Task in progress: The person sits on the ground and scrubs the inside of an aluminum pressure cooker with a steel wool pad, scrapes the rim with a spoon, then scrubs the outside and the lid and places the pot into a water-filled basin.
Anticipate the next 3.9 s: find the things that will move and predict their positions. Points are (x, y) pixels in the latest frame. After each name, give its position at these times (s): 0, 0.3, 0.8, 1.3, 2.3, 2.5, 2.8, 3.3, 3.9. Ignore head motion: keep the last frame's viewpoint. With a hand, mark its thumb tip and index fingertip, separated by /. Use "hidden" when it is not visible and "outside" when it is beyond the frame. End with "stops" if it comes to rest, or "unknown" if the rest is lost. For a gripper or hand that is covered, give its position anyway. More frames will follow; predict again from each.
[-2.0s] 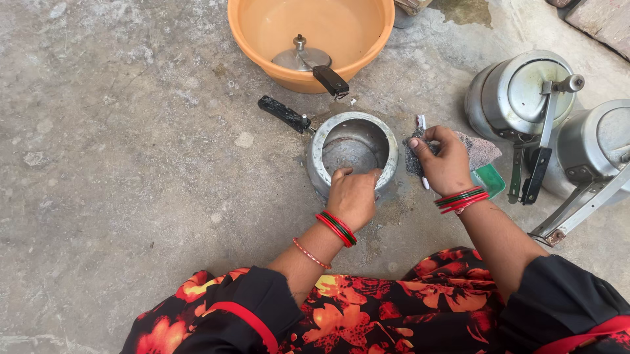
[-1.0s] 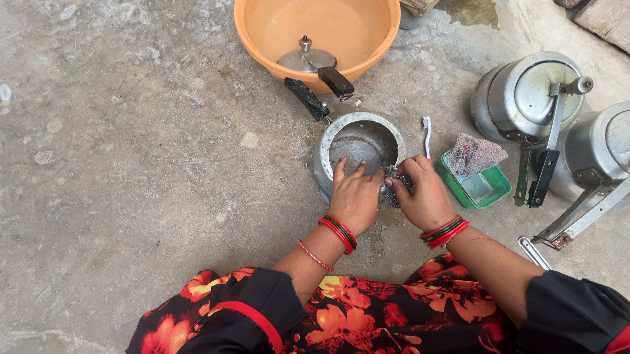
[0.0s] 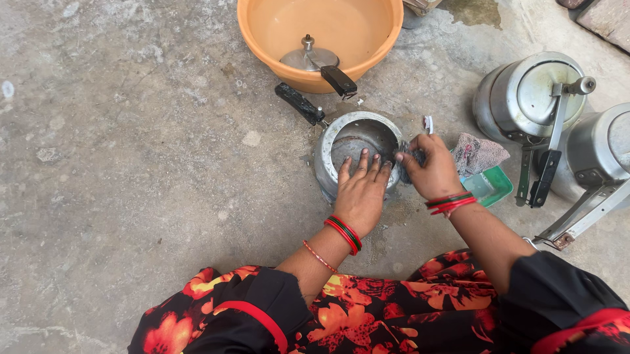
small open pressure cooker with black handle: (360, 155) (360, 155) (357, 154) (353, 170) (353, 162) (351, 160) (352, 161) (360, 174) (359, 173)
steel wool pad: (408, 160) (409, 150) (414, 154) (402, 175) (401, 175) (399, 150) (411, 164) (407, 163) (403, 162)
left hand: (380, 186)/(386, 166) (375, 187)/(385, 173) (362, 196)/(375, 177) (376, 207)/(380, 189) (376, 197)/(381, 183) (374, 195)/(380, 182) (373, 196)/(379, 184) (387, 210)/(386, 195) (393, 209)/(387, 193)
right hand: (400, 161)/(413, 154) (400, 154)/(415, 148) (409, 145)/(423, 143) (393, 173)/(407, 162) (394, 169)/(405, 162) (390, 147)/(403, 140) (406, 163)/(418, 155) (469, 179)/(467, 175) (397, 175)/(403, 151)

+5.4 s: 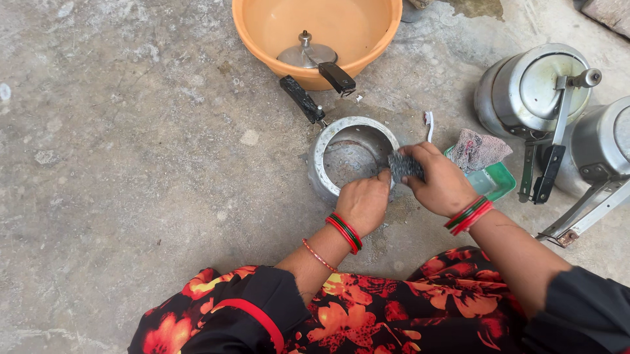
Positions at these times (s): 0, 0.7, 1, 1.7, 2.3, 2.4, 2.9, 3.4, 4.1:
steel wool pad: (405, 166) (403, 142) (402, 149) (403, 150) (410, 172) (406, 162) (406, 161) (404, 156) (397, 138)
right hand: (405, 177)/(400, 151) (398, 152)/(396, 132) (399, 159)/(397, 138) (398, 161)/(399, 140) (405, 181)/(404, 160) (401, 172)/(401, 152) (402, 169)/(402, 148) (400, 165)/(401, 145) (393, 147)/(394, 130)

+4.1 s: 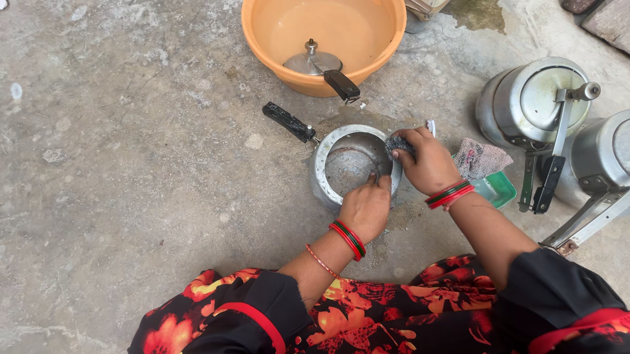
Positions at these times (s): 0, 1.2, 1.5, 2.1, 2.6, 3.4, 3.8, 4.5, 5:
small open pressure cooker with black handle: (355, 167) (358, 165) (360, 165) (358, 163) (357, 163) (355, 162) (351, 164) (341, 165) (340, 163)
steel wool pad: (399, 146) (418, 162) (408, 158) (409, 156) (403, 179) (405, 160) (399, 155) (390, 178) (389, 165)
right hand: (395, 154)/(396, 137) (404, 176)/(411, 154) (398, 165)/(406, 145) (399, 168)/(406, 153) (395, 181)/(401, 166) (395, 168)/(402, 153) (389, 161)/(396, 145) (386, 184)/(389, 162) (382, 168)/(387, 151)

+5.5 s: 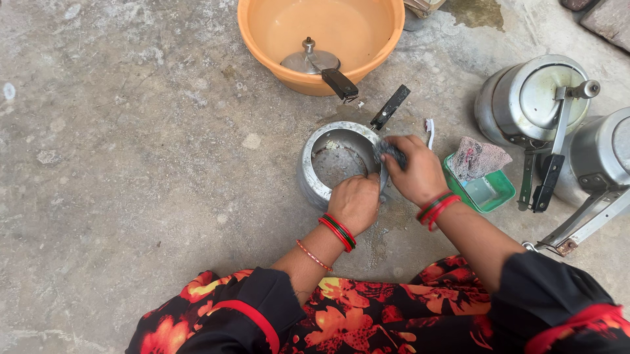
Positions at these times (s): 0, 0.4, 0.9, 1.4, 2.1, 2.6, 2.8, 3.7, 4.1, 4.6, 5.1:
small open pressure cooker with black handle: (345, 164) (375, 173) (397, 157) (399, 154) (396, 150) (386, 140) (377, 143) (362, 156) (358, 146) (350, 145) (366, 169)
steel wool pad: (390, 153) (405, 146) (392, 162) (377, 163) (389, 166) (399, 143) (398, 138) (411, 222) stops
white and red toothbrush: (430, 138) (430, 138) hidden hidden hidden hidden hidden (407, 154) (508, 186) (456, 132) (386, 159)
left hand: (376, 200)/(371, 186) (358, 155)/(355, 132) (356, 199)/(350, 152) (357, 197)/(357, 176) (357, 193)/(352, 173) (348, 185)/(343, 177) (345, 164)/(343, 148) (356, 135)/(353, 124) (357, 121)/(341, 95) (361, 135)/(341, 112) (370, 138)/(364, 114)
right hand: (385, 160)/(388, 142) (406, 161)/(405, 136) (392, 173)/(386, 150) (373, 170)/(368, 153) (382, 178)/(376, 163) (391, 152)/(401, 124) (390, 151)/(399, 122) (419, 168)/(423, 153) (523, 187)/(521, 189) (471, 143)/(470, 137) (396, 158)/(406, 157)

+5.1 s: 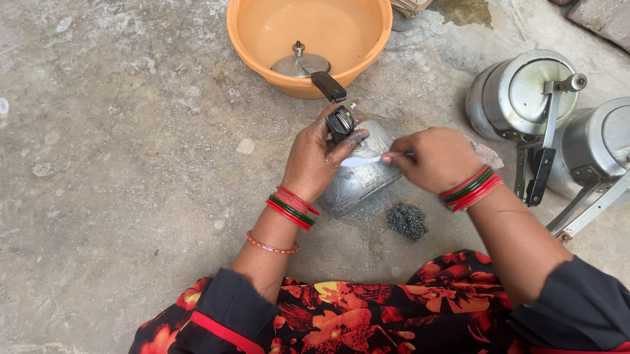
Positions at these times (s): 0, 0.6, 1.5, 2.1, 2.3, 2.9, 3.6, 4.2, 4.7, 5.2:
small open pressure cooker with black handle: (360, 169) (365, 168) (376, 179) (376, 180) (376, 180) (362, 150) (358, 145) (365, 149) (358, 148) (359, 148)
white and red toothbrush: (377, 159) (399, 153) (393, 161) (400, 161) (395, 162) (410, 127) (342, 138) (371, 162) (350, 144) (362, 151)
left hand: (363, 138)/(356, 115) (364, 144)/(358, 121) (367, 147)/(371, 129) (366, 158)/(366, 146) (366, 159)/(366, 147) (355, 157)/(355, 136) (332, 121)/(325, 123) (349, 132)/(349, 100) (338, 129)/(339, 106) (345, 131)/(347, 108)
right hand: (390, 157)/(399, 156) (394, 161)/(406, 157) (403, 161)/(417, 161) (394, 167)/(414, 167) (394, 169)/(412, 165) (420, 142)/(420, 135) (371, 185)/(356, 143) (383, 187)/(367, 147) (377, 186)/(357, 147) (382, 181)/(366, 145)

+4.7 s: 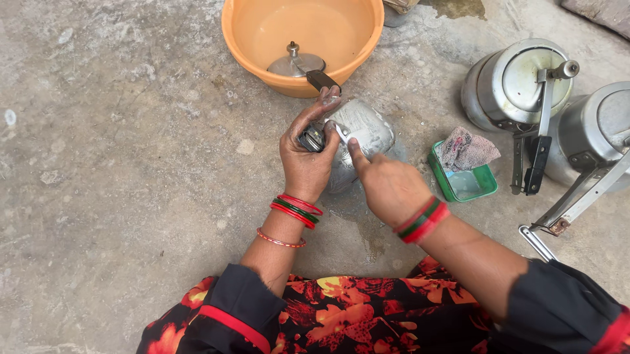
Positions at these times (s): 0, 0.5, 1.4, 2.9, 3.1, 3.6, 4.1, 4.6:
small open pressure cooker with black handle: (354, 144) (356, 144) (357, 143) (358, 150) (359, 149) (365, 167) (353, 176) (354, 182)
white and red toothbrush: (348, 141) (359, 147) (365, 157) (366, 155) (384, 147) (414, 123) (373, 157) (368, 165)
left hand: (334, 126)/(334, 103) (341, 128)/(342, 104) (342, 127)/(343, 106) (352, 132)/(359, 115) (348, 133)/(356, 114) (342, 160)/(354, 108) (297, 106)/(293, 109) (316, 119)/(308, 113)
right hand: (376, 181)/(354, 143) (380, 176)/(363, 141) (377, 184)/(362, 148) (383, 151)/(381, 148) (394, 149)/(394, 147) (436, 132)/(438, 130) (389, 158)/(392, 154) (379, 165)/(385, 165)

